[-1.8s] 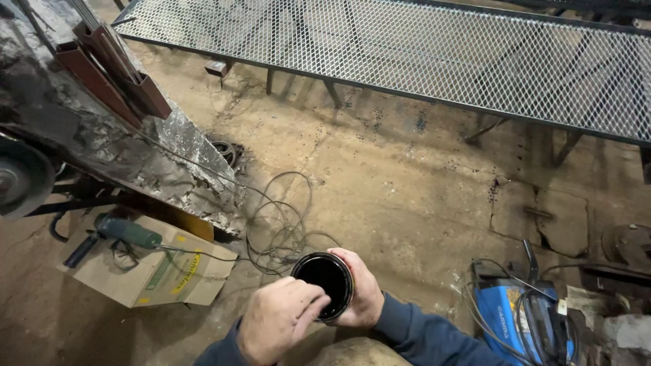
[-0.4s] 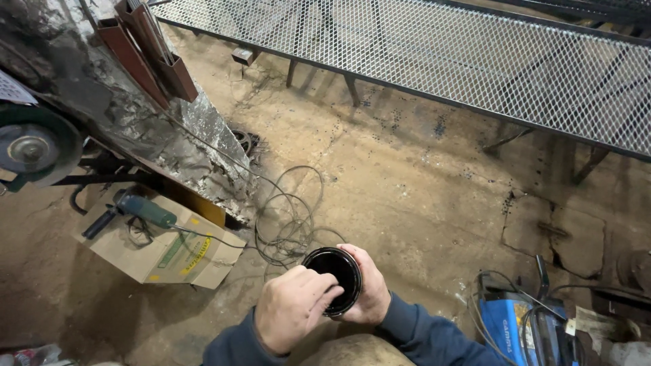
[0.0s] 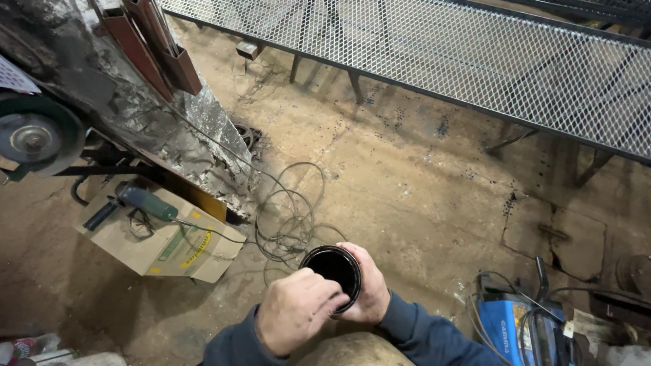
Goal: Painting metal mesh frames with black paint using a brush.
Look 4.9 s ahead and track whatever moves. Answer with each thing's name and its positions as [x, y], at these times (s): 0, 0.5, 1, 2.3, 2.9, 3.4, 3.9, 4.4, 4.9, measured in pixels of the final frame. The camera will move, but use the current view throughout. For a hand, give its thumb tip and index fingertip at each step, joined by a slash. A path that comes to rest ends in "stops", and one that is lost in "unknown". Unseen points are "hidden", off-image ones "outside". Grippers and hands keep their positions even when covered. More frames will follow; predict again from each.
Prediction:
open can of black paint: [332, 278] [330, 278] [295, 291] [243, 307] [242, 310] [243, 313] outside outside outside
left hand: [343, 302]/[335, 297] [331, 287]/[329, 277] [278, 308]/[271, 301] outside outside outside outside outside unknown
right hand: [326, 303]/[342, 246] [324, 307]/[337, 247] [294, 318]/[304, 255] [256, 344]/[227, 280] [254, 350]/[226, 284] [256, 354]/[225, 290] outside outside outside

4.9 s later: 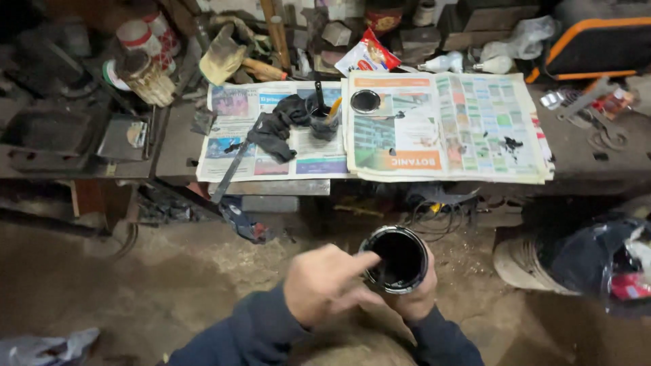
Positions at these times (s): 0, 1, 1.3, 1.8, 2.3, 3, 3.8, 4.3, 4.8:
open can of black paint: [396, 260] [383, 122] [377, 117] stops
yellow-handled paintbrush: [333, 110] [333, 110] [333, 110] [318, 95] [310, 91] [304, 99] [303, 93] [295, 91] [295, 101]
left hand: [376, 303]/[374, 264] [333, 134]/[321, 117] [320, 100]/[311, 83] [322, 82]/[319, 83] [304, 75]/[301, 72] [304, 86]/[290, 89] [293, 87]/[297, 80] [282, 80]/[285, 74] [294, 92]/[283, 95]
right hand: [370, 275]/[411, 239] [366, 132]/[392, 104] [358, 125]/[387, 96] [377, 149]/[401, 130] [313, 127]/[345, 96] [321, 126]/[336, 100] stops

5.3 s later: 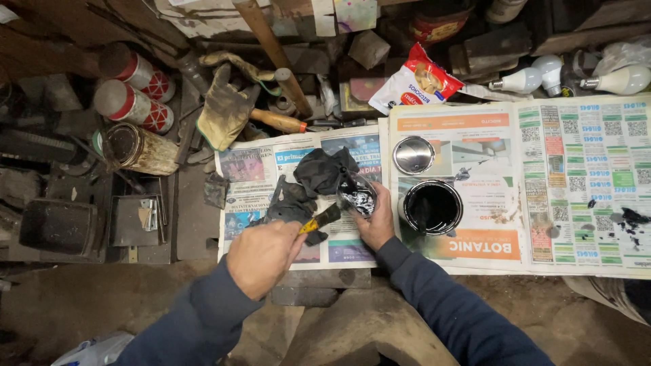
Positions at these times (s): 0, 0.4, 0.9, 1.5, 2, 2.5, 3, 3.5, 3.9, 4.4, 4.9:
yellow-handled paintbrush: [310, 226] [323, 223] [315, 216] [311, 230] [294, 238] [320, 273] outside outside outside outside [576, 228]
left hand: [305, 239]/[293, 240] [311, 247]/[314, 235] [301, 236]/[301, 226] [307, 243]/[295, 243] [287, 257]/[282, 245] [284, 289]/[287, 268] outside/[370, 353] outside/[357, 348] outside outside [580, 229]/[578, 222]
right hand: [352, 211]/[370, 182] [355, 211]/[371, 183] [351, 212]/[370, 183] [350, 207]/[369, 183] [349, 213]/[373, 183] [324, 302]/[336, 277] outside outside outside outside [596, 346]/[586, 331]

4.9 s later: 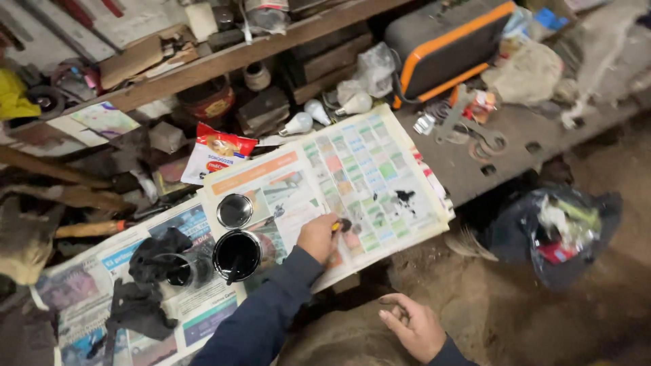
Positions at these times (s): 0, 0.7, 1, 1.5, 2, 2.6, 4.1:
yellow-handled paintbrush: [337, 227] [313, 187] [319, 202] [315, 196] [310, 185] [322, 228] [232, 310]
left hand: [341, 226]/[340, 221] [318, 195]/[317, 191] [317, 204]/[314, 198] [316, 198]/[314, 191] [313, 189]/[313, 184] [320, 233]/[318, 228] [241, 302]/[235, 302]
right hand: [386, 311]/[386, 301] [439, 234]/[432, 221] [438, 220]/[432, 209] [427, 226]/[423, 212] [423, 232]/[418, 217] [420, 235]/[411, 218] [306, 266]/[293, 232]

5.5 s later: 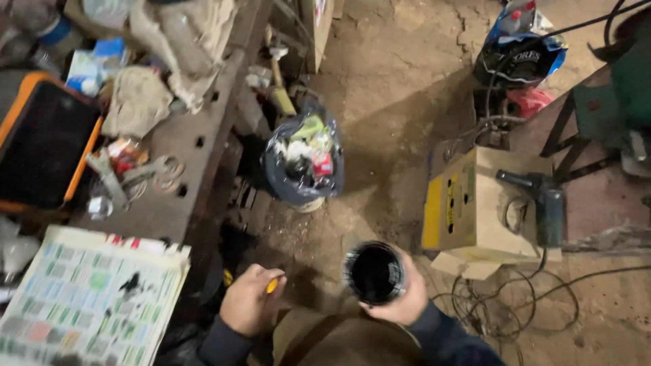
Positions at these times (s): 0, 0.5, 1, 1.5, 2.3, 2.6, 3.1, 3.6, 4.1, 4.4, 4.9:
open can of black paint: [373, 272] [473, 127] outside outside outside outside outside outside outside outside outside
paint-coated stirring rod: hidden [480, 119] outside outside outside outside outside outside outside outside outside
yellow-handled paintbrush: [272, 287] [365, 138] [435, 6] outside outside outside outside outside outside outside outside
left hand: [281, 283]/[281, 273] [371, 142]/[375, 130] [435, 14]/[442, 5] outside outside outside outside outside outside outside outside
right hand: [365, 303]/[385, 246] [467, 130]/[495, 95] outside outside outside outside outside outside outside outside outside

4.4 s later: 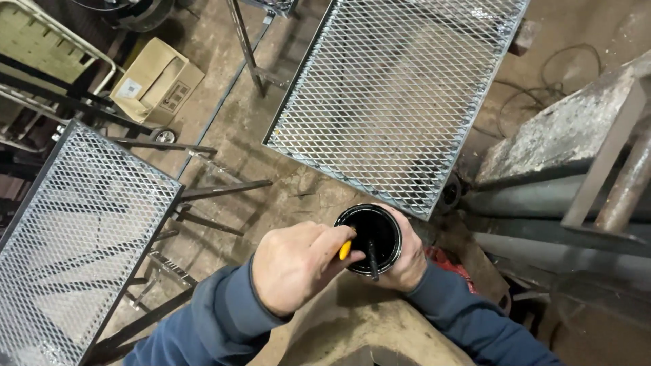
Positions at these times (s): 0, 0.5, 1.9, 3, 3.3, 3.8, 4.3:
open can of black paint: [367, 239] [360, 215] [404, 212] [528, 245] [526, 241] [521, 236] [523, 233]
paint-coated stirring rod: [372, 259] [363, 235] [401, 232] [530, 268] [526, 263] [521, 258] [524, 256]
yellow-handled paintbrush: [348, 245] [340, 204] [283, 176] [421, 199] [421, 195] [421, 196] [425, 200]
left hand: [357, 261]/[349, 233] [347, 216]/[342, 196] [269, 185]/[273, 177] [424, 195]/[420, 195] [425, 192]/[420, 192] [422, 195]/[414, 193] [429, 201]/[422, 196]
right hand: [351, 261]/[380, 206] [347, 242]/[374, 179] [381, 240]/[403, 196] [495, 264]/[543, 229] [492, 261]/[536, 226] [489, 254]/[534, 220] [492, 251]/[537, 219]

